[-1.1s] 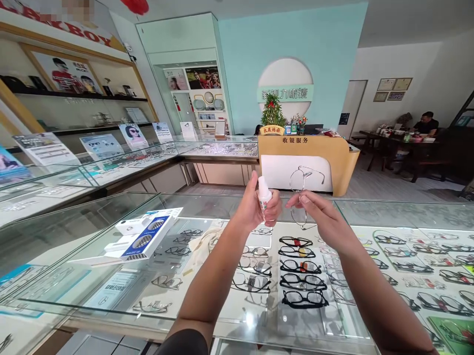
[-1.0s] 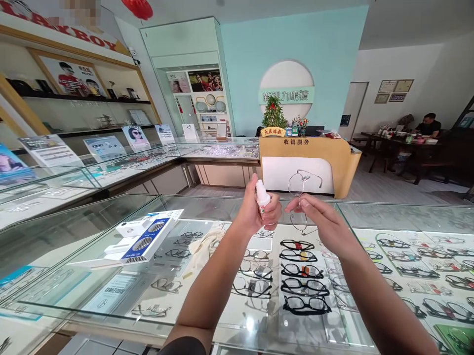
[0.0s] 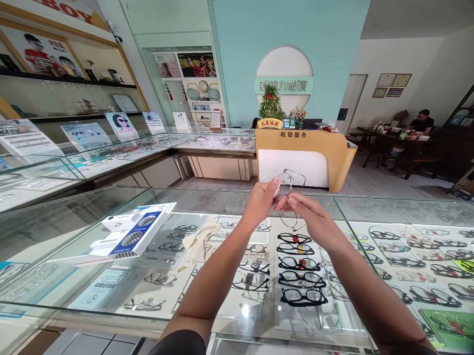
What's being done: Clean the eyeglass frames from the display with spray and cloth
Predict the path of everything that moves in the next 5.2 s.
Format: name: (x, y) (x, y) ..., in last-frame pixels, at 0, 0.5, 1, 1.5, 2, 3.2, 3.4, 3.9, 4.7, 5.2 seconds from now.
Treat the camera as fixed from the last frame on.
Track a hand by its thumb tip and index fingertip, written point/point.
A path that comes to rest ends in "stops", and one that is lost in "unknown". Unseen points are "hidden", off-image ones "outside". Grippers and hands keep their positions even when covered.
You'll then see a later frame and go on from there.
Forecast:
thin metal-rimmed eyeglasses: (287, 197) (296, 184) (295, 188) (298, 193) (296, 199) (298, 198) (295, 199) (296, 195) (310, 177) (296, 185)
small white spray bottle: (276, 190) (272, 191) (273, 192) (177, 218) (126, 270) (132, 265) stops
cream cleaning cloth: (199, 243) (199, 243) (199, 243) (199, 243) (199, 243) (204, 235) (197, 239) (225, 204) (284, 187) (282, 191)
left hand: (278, 176)/(272, 203) (285, 180)/(273, 206) (287, 182)/(273, 206) (189, 215)/(184, 213) (147, 266)/(133, 264) (206, 225)/(205, 231) (199, 216)/(195, 222) (221, 182)/(217, 192) (282, 187)/(285, 165) (283, 183)/(281, 163)
right hand: (289, 197)/(278, 210) (303, 180)/(293, 188) (300, 181)/(292, 187) (304, 184)/(296, 189) (301, 190)/(294, 196) (304, 190)/(295, 198) (302, 192)/(292, 200) (303, 191)/(293, 200) (318, 174)/(308, 182) (302, 182)/(296, 192)

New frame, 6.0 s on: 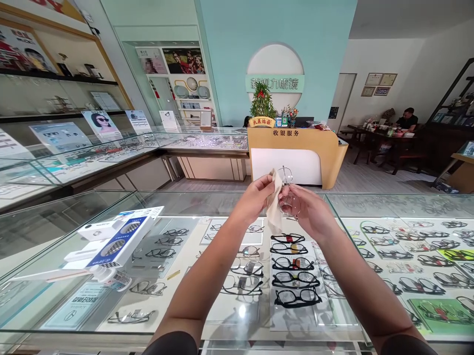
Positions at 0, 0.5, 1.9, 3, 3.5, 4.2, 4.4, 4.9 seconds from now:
thin metal-rimmed eyeglasses: (286, 188) (293, 181) (299, 175) (297, 174) (299, 173) (294, 174) (295, 174) (299, 175)
cream cleaning cloth: (275, 201) (276, 201) (291, 202) (291, 202) (287, 195) (288, 202) (288, 204) (287, 196)
left hand: (283, 182)/(278, 187) (276, 177)/(277, 182) (295, 193)/(294, 181) (299, 193)/(297, 193) (303, 193)/(299, 186) (294, 185)/(294, 196) (295, 186)/(289, 203) (301, 190)/(294, 192)
right hand: (289, 186)/(285, 197) (299, 180)/(291, 189) (301, 178)/(294, 186) (300, 180)/(288, 183) (292, 186)/(286, 179) (295, 184)/(280, 180) (296, 184)/(281, 178) (299, 181)/(292, 184)

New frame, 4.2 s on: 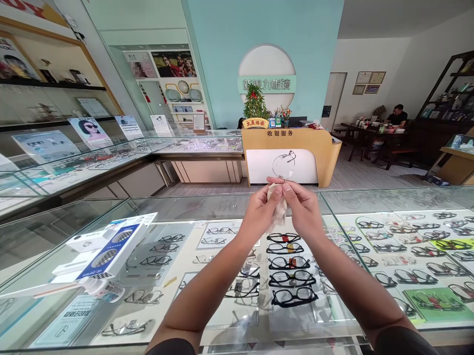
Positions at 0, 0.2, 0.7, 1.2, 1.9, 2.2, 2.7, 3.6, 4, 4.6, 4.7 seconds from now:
thin metal-rimmed eyeglasses: (283, 175) (283, 174) (287, 175) (288, 174) (288, 174) (282, 182) (277, 196) (282, 202) (276, 203) stops
cream cleaning cloth: (278, 202) (278, 204) (277, 196) (283, 199) (280, 200) (270, 198) (265, 193) (269, 196) (265, 196) (267, 199) (268, 200)
left hand: (283, 185)/(285, 196) (284, 187)/(280, 203) (289, 190)/(285, 192) (288, 191)/(288, 197) (276, 181)/(282, 195) (259, 174)/(268, 185) (275, 190)/(273, 187) (268, 182)/(272, 192) stops
right hand: (283, 184)/(269, 181) (284, 184)/(270, 179) (287, 182)/(281, 184) (290, 179)/(286, 183) (287, 180)/(286, 186) (285, 184)/(284, 192) (277, 194)/(276, 204) (278, 195)/(278, 206) (273, 198)/(271, 209) (279, 205)/(292, 190) (280, 205)/(293, 190)

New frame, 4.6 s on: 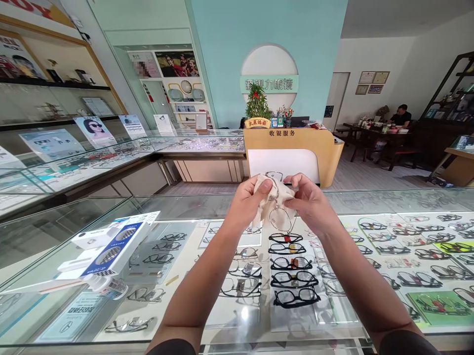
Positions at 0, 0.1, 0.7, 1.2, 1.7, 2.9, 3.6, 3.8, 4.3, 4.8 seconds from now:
right hand: (283, 205)/(296, 190) (284, 205)/(297, 190) (282, 200)/(301, 193) (280, 202)/(302, 196) (282, 200)/(303, 198) (287, 199)/(305, 189) (277, 200)/(300, 200) (277, 201)/(300, 203) (278, 202)/(302, 207) (281, 202)/(304, 207)

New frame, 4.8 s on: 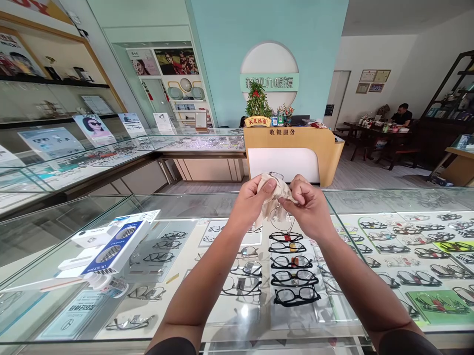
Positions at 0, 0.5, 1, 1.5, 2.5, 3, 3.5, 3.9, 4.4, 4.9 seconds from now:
thin metal-rimmed eyeglasses: (279, 203) (273, 197) (274, 200) (287, 184) (284, 172) (279, 169) stops
cream cleaning cloth: (271, 199) (266, 189) (268, 192) (258, 193) (250, 190) (253, 197) stops
left hand: (277, 180)/(276, 190) (272, 176)/(269, 186) (280, 185)/(271, 189) (248, 168)/(251, 183) (274, 185)/(257, 164) (269, 178)/(253, 163) (270, 178)/(256, 167) (269, 179)/(252, 168) stops
right hand: (282, 200)/(304, 206) (275, 200)/(280, 201) (272, 205)/(275, 210) (289, 185)/(292, 190) (290, 191)/(301, 169) (296, 182)/(306, 164) stops

